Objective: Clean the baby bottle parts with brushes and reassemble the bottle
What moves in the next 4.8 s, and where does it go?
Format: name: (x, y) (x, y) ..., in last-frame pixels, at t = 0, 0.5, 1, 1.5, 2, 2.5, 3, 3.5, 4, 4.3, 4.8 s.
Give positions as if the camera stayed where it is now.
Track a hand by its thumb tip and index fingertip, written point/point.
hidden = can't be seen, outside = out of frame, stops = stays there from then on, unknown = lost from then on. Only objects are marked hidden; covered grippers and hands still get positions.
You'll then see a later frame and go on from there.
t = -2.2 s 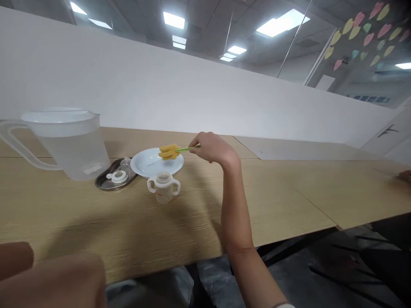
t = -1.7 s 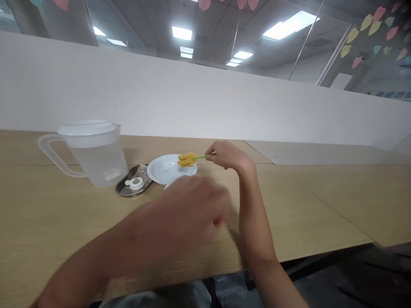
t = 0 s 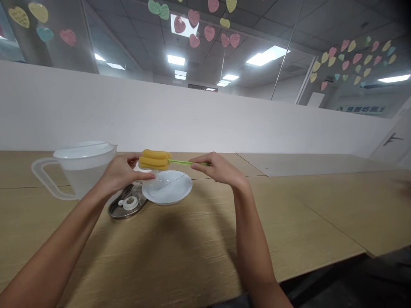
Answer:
yellow sponge brush with green handle: (176, 162) (173, 172) (170, 170) (163, 171) (165, 169) (158, 172) (155, 178) (169, 171) (217, 145) (221, 141) (214, 153)
baby bottle with white handles: (143, 168) (154, 173) (152, 167) (155, 170) (151, 168) (146, 164) (154, 174) (149, 168) (143, 168) (152, 174) (149, 165)
left hand: (157, 175)/(152, 160) (157, 176)/(160, 164) (160, 173)/(159, 159) (160, 175)/(161, 161) (158, 175)/(158, 158) (151, 170)/(150, 153) (155, 176)/(163, 167) (154, 175)/(158, 161) (145, 172)/(150, 161) (152, 176)/(167, 175) (157, 173)/(156, 156)
right hand: (194, 167)/(185, 168) (186, 173)/(183, 181) (181, 172)/(182, 181) (171, 170)/(176, 177) (170, 163)/(173, 172) (163, 165)/(180, 193) (156, 175)/(170, 193) (175, 167)/(186, 181) (235, 143)/(237, 162) (239, 139)/(238, 156) (222, 148)/(223, 159)

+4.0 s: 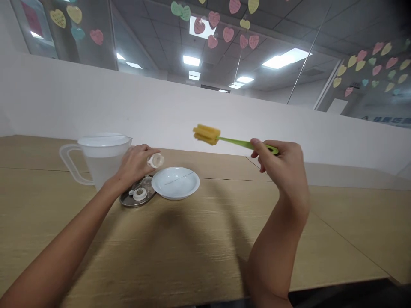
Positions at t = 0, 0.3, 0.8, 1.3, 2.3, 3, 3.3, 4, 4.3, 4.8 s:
yellow sponge brush with green handle: (232, 141) (237, 139) (227, 150) (206, 180) (201, 188) (200, 193) stops
baby bottle with white handles: (154, 161) (162, 167) (161, 158) (182, 205) (179, 211) stops
left hand: (156, 164)/(162, 154) (162, 169)/(176, 169) (168, 165)/(168, 149) (188, 207)/(185, 184) (183, 216)/(178, 194) (141, 186)/(143, 183) (138, 189)/(139, 188) (130, 195)/(136, 192) (132, 192)/(131, 195) (132, 193)/(129, 195)
right hand: (251, 141)/(251, 160) (254, 138)/(252, 155) (235, 147)/(234, 158) (213, 182)/(213, 189) (205, 196)/(208, 201) stops

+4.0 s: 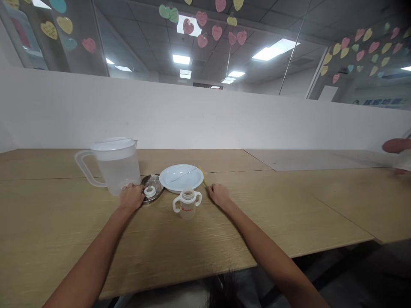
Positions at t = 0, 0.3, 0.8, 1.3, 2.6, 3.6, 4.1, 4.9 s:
clear bottle straw with weighted end: hidden hidden hidden hidden (164, 157) (177, 172) (175, 173) (176, 177)
thin wire straw brush: (183, 175) (183, 175) (183, 175) (183, 175) (184, 173) (186, 155) (185, 153) (181, 156)
left hand: (141, 193)/(146, 190) (143, 190)/(142, 193) (143, 191)/(140, 193) (141, 194)/(139, 195) (162, 163)/(163, 158) (177, 175)/(180, 176) (178, 176)/(178, 181) (178, 178)/(181, 180)
right hand: (208, 186)/(212, 192) (208, 187)/(212, 192) (208, 187)/(212, 192) (208, 188)/(212, 192) (200, 165)/(201, 172) (194, 144)/(193, 147) (198, 133)/(195, 136) (187, 141)/(181, 141)

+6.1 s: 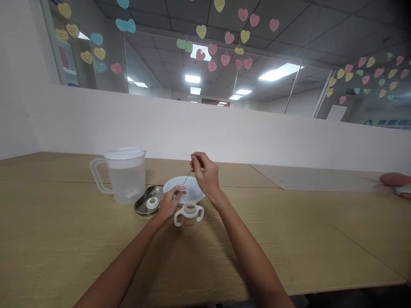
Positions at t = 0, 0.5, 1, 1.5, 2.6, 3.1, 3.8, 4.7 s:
right hand: (194, 159)/(190, 159) (199, 156)/(196, 156) (190, 160)/(189, 162) (191, 164)/(189, 165) (180, 172)/(180, 173) (178, 173)/(178, 176) (177, 179)/(175, 180) (179, 174)/(177, 179)

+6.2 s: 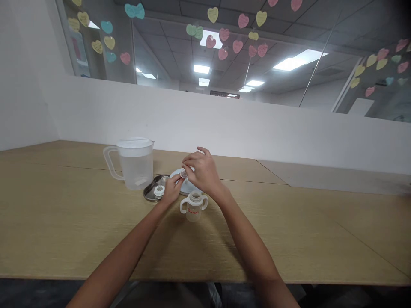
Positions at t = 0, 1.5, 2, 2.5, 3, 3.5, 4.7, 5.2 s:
clear bottle straw with weighted end: (183, 175) (183, 175) (183, 175) (183, 176) (182, 176) (182, 176) (195, 183) (196, 176)
thin wire straw brush: hidden hidden hidden hidden (186, 168) (198, 168) (213, 160) (214, 164)
left hand: (185, 178)/(187, 181) (184, 177)/(186, 182) (184, 178)/(186, 182) (184, 178)/(186, 182) (182, 177)/(186, 177) (184, 178)/(186, 177) (196, 183)/(192, 182) (197, 178)/(197, 178)
right hand: (184, 164)/(181, 171) (185, 164)/(183, 173) (185, 164)/(183, 173) (185, 165)/(183, 173) (191, 158)/(186, 167) (209, 158)/(209, 160) (228, 152)/(227, 155) (227, 157)/(226, 159)

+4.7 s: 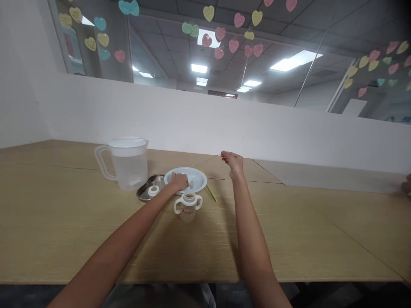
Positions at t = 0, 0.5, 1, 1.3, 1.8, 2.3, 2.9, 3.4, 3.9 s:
clear bottle straw with weighted end: (190, 183) (191, 176) (190, 170) (187, 171) (189, 170) (194, 167) (192, 179) (192, 190) (189, 194)
thin wire straw brush: (207, 160) (208, 164) (200, 172) (196, 177) (190, 182) stops
left hand: (191, 183)/(188, 182) (192, 178)/(192, 178) (194, 170)/(194, 170) (192, 169)/(192, 167) (192, 168)/(192, 166) (173, 179)/(179, 179) (161, 183)/(161, 186) (160, 186)/(160, 186) (159, 190)/(160, 187)

